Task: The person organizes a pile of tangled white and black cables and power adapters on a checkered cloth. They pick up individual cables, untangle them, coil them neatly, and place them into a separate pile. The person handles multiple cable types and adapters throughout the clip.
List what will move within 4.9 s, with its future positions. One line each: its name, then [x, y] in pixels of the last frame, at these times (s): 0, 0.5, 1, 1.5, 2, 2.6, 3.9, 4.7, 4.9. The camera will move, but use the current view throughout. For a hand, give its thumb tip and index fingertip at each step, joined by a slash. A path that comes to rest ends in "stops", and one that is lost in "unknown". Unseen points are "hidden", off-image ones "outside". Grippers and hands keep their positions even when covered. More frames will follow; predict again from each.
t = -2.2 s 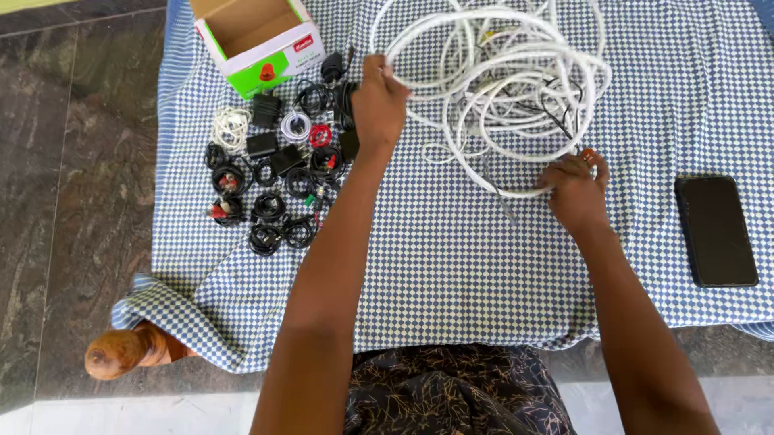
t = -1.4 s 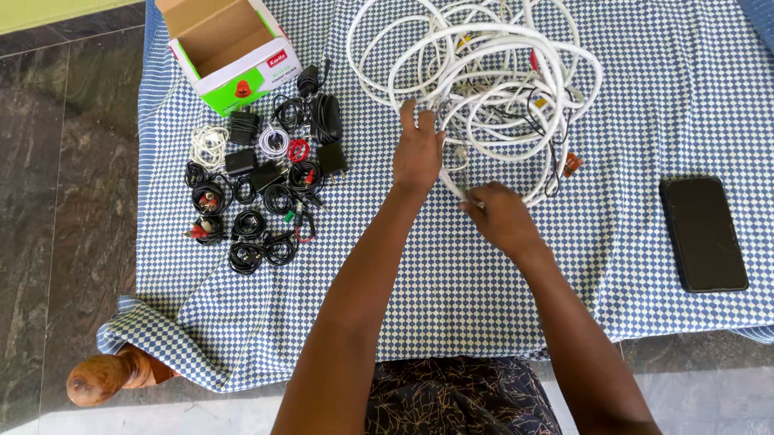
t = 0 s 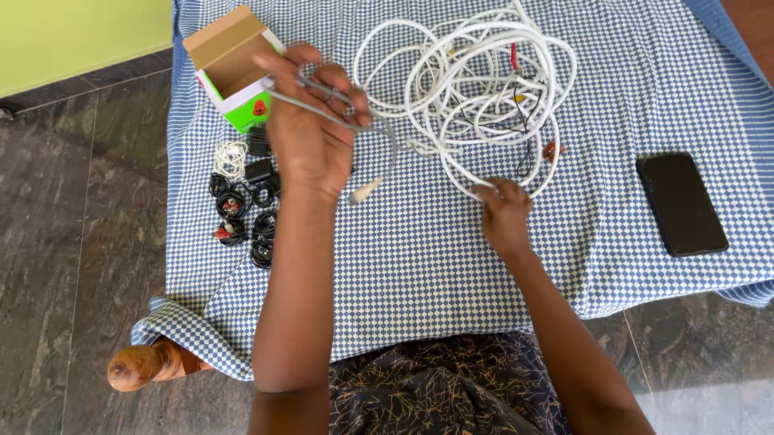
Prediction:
grey cable with red and white plugs: [345, 121] [417, 213] [415, 217] [412, 185] [413, 183] [456, 223] [415, 218] [430, 234] [427, 233]
tangled bunch of white cables: [478, 94] [477, 83] [490, 57] [524, 62] [515, 86] stops
left hand: [265, 61]/[321, 65] [411, 185]/[417, 167] [421, 142]/[425, 139] [361, 133]/[371, 122] [336, 143]/[360, 136] [457, 191]/[450, 148] [397, 173]/[408, 164] [406, 215]/[406, 181] [408, 199]/[384, 160]
right hand: [488, 197]/[479, 184] [502, 173]/[497, 167] [510, 148]/[511, 141] [528, 140]/[556, 107] [466, 164]/[465, 164] [464, 178]/[465, 140] [423, 212]/[411, 205] [452, 179]/[439, 186] [444, 176]/[431, 187]

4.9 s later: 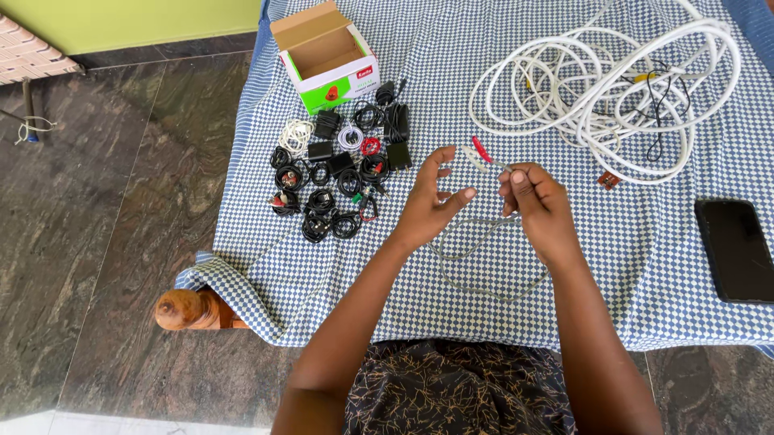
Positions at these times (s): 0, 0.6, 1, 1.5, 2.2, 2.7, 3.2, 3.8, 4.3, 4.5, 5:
grey cable with red and white plugs: [486, 224] [472, 206] [464, 217] [464, 218] [455, 213] [481, 209] [449, 201] [454, 193] [468, 218] [481, 221] [468, 200]
left hand: [473, 190]/[454, 152] [444, 157]/[458, 145] [462, 195]/[470, 199] [460, 183]/[481, 191] [443, 166]/[450, 160] [474, 192]/[493, 195] [437, 146]/[446, 142] [448, 167]/[461, 177] [461, 208]/[476, 214] [465, 211]/[487, 218] [470, 197]/[475, 189]
right hand: [514, 173]/[497, 182] [483, 196]/[477, 191] [487, 202]/[481, 195] [493, 175]/[480, 162] [456, 227]/[454, 213] [509, 156]/[500, 151] [461, 228]/[458, 221] [468, 201]/[462, 184] [499, 190]/[492, 183] [482, 208]/[476, 193] [492, 209]/[484, 200]

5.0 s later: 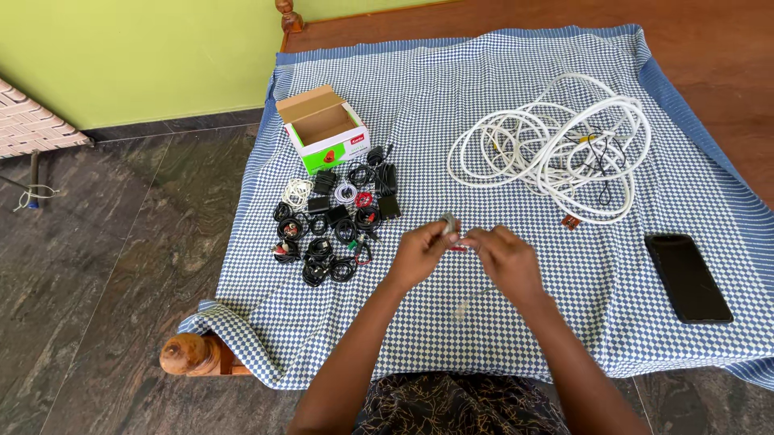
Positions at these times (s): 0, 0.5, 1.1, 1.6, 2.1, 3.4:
grey cable with red and white plugs: [452, 236] [439, 224] [478, 261] [440, 222] [452, 229] [451, 228]
left hand: [453, 233]/[458, 227] [427, 212]/[444, 214] [466, 264]/[478, 271] [441, 222]/[453, 224] [451, 229]/[459, 233] [457, 225]/[457, 215]
right hand: [473, 242]/[465, 235] [458, 233]/[450, 229] [490, 234]/[485, 224] [452, 260]/[449, 247] [458, 231]/[457, 207] [476, 228]/[468, 212]

